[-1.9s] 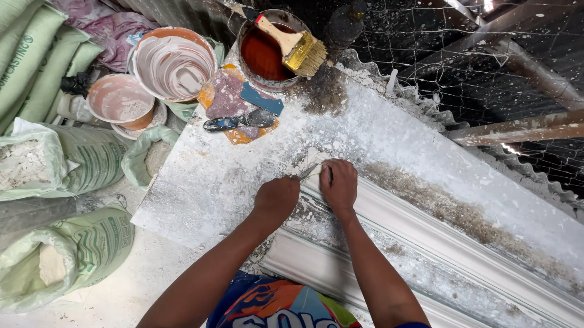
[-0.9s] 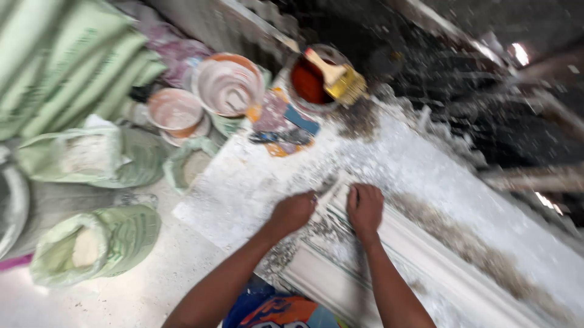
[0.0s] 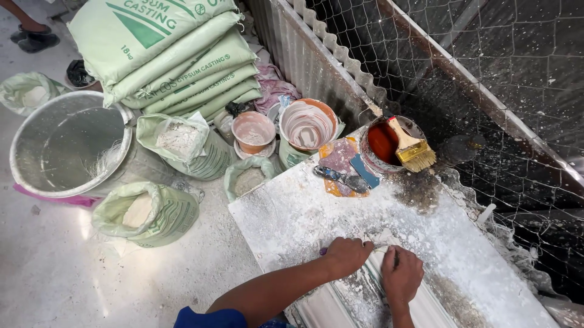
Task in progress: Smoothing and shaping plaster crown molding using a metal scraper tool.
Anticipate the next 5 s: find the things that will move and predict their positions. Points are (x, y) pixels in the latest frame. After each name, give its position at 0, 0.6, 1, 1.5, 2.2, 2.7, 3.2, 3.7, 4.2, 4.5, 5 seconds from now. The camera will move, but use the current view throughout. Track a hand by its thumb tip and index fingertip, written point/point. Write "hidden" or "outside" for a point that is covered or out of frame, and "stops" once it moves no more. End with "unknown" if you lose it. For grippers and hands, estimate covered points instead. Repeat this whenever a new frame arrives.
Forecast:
metal scraper with purple handle: (363, 248) (364, 247) (365, 246) (365, 246) (368, 245) (372, 246) (352, 245) (355, 242) (358, 242) (353, 240) (364, 235)
left hand: (358, 257)/(360, 250) (361, 255)/(364, 251) (363, 251)/(364, 249) (362, 251)/(367, 249) (364, 248)/(361, 252) (365, 250)/(364, 251) (341, 248)/(350, 244) (336, 245)/(349, 239) (352, 242)/(352, 244) (343, 244)/(343, 243) (359, 242)/(356, 242)
right hand: (390, 250)/(393, 250) (392, 251)/(395, 251) (392, 252)/(395, 251) (392, 252)/(395, 251) (393, 251)/(397, 250) (395, 251)/(397, 255) (375, 250)/(378, 254) (379, 245)/(380, 254) (378, 244)/(380, 253) (382, 244)/(381, 253) (382, 247)/(381, 256)

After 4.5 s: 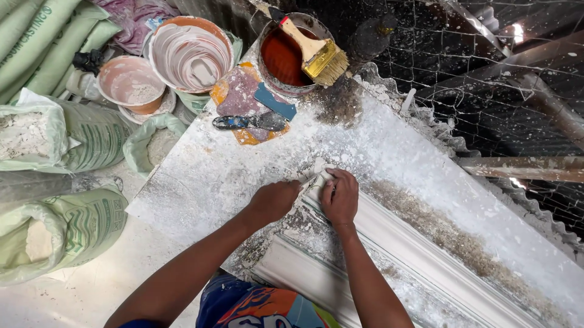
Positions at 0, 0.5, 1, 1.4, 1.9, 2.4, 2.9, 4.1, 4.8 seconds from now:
metal scraper with purple handle: (299, 185) (310, 174) (314, 170) (316, 168) (320, 167) (324, 165) (317, 165) (269, 222) (279, 224)
left hand: (290, 193)/(291, 191) (306, 184)/(304, 184) (322, 171)/(317, 169) (322, 179)/(316, 184) (338, 177)/(335, 175) (311, 177)/(310, 177) (310, 177)/(308, 169) (263, 255)/(273, 230) (276, 248)/(280, 226)
right hand: (329, 180)/(330, 189) (330, 182)/(331, 191) (333, 185)/(333, 191) (337, 185)/(337, 192) (340, 190)/(343, 189) (339, 178)/(341, 185) (336, 177)/(338, 175) (329, 173)/(331, 175) (330, 175)/(332, 172)

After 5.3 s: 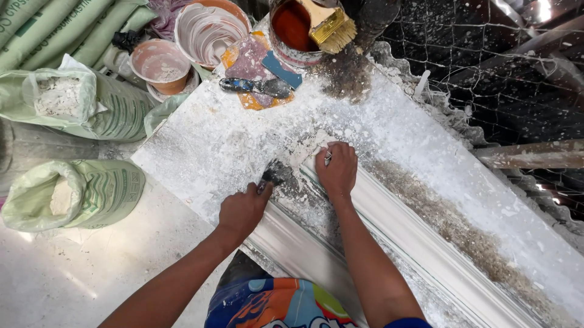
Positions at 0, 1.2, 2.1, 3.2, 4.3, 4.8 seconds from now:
metal scraper with purple handle: (267, 181) (268, 168) (280, 157) (291, 143) (285, 157) hidden
left hand: (258, 196)/(269, 186) (255, 179)/(271, 171) (269, 169)/(281, 163) (282, 151)/(294, 145) (285, 164)/(285, 153) (305, 150)/(302, 157)

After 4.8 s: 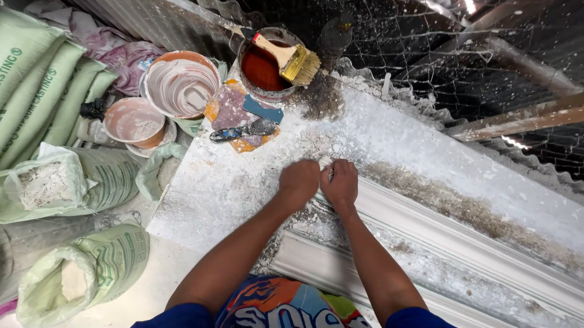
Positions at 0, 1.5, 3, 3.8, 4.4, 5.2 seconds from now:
metal scraper with purple handle: hidden (274, 198) (293, 167) (303, 157) (297, 173) (306, 168)
left hand: (312, 172)/(310, 178) (271, 213)/(266, 199) (289, 177)/(284, 172) (300, 158)/(294, 162) (294, 182)/(292, 170) (306, 177)/(299, 168)

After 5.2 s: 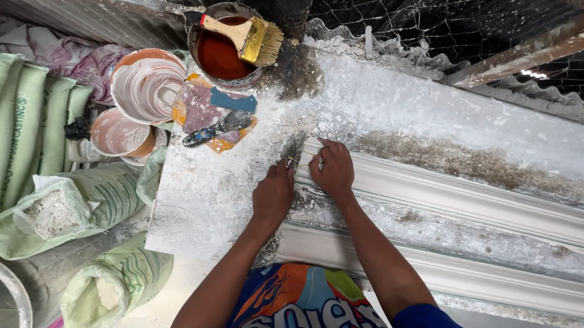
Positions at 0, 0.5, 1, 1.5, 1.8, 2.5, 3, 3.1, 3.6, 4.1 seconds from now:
metal scraper with purple handle: (289, 162) (273, 169) (297, 127) (285, 143) (279, 135) (273, 155) (265, 155) (261, 149) (172, 217) (201, 224)
left hand: (290, 173)/(283, 163) (268, 196)/(271, 176) (290, 141)/(298, 128) (273, 157)/(287, 146) (273, 154)/(279, 141) (270, 176)/(273, 161) (249, 226)/(249, 211) (241, 218)/(241, 204) (182, 206)/(185, 195) (201, 231)/(207, 219)
right hand: (317, 155)/(323, 164) (318, 158)/(323, 164) (317, 159)/(323, 165) (317, 159)/(322, 164) (317, 157)/(323, 164) (316, 159)/(322, 164) (317, 165)/(322, 167) (319, 172)/(323, 173) (328, 216)/(327, 212) (333, 220)/(327, 217)

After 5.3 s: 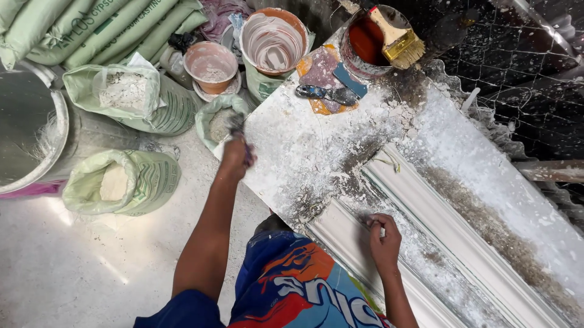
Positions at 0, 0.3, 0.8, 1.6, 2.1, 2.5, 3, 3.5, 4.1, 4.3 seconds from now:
metal scraper with purple handle: (240, 137) (279, 169) (297, 162) (255, 115) (260, 126) (247, 120) (199, 147) (256, 111) (324, 160) (362, 191)
left hand: (235, 134)/(247, 143) (278, 171)/(286, 178) (291, 167)/(311, 168) (265, 137)/(256, 118) (265, 136)/(259, 127) (252, 143)/(246, 121) (193, 161)/(194, 165) (256, 121)/(254, 127) (328, 169)/(322, 168) (365, 201)/(359, 198)
right hand: (376, 224)/(371, 218) (377, 224)/(372, 218) (372, 217)/(366, 214) (375, 215)/(372, 208) (367, 207)/(365, 202) (374, 211)/(372, 206) (375, 211)/(373, 206) (369, 210)/(366, 205) (360, 221)/(362, 234) (374, 228)/(372, 217)

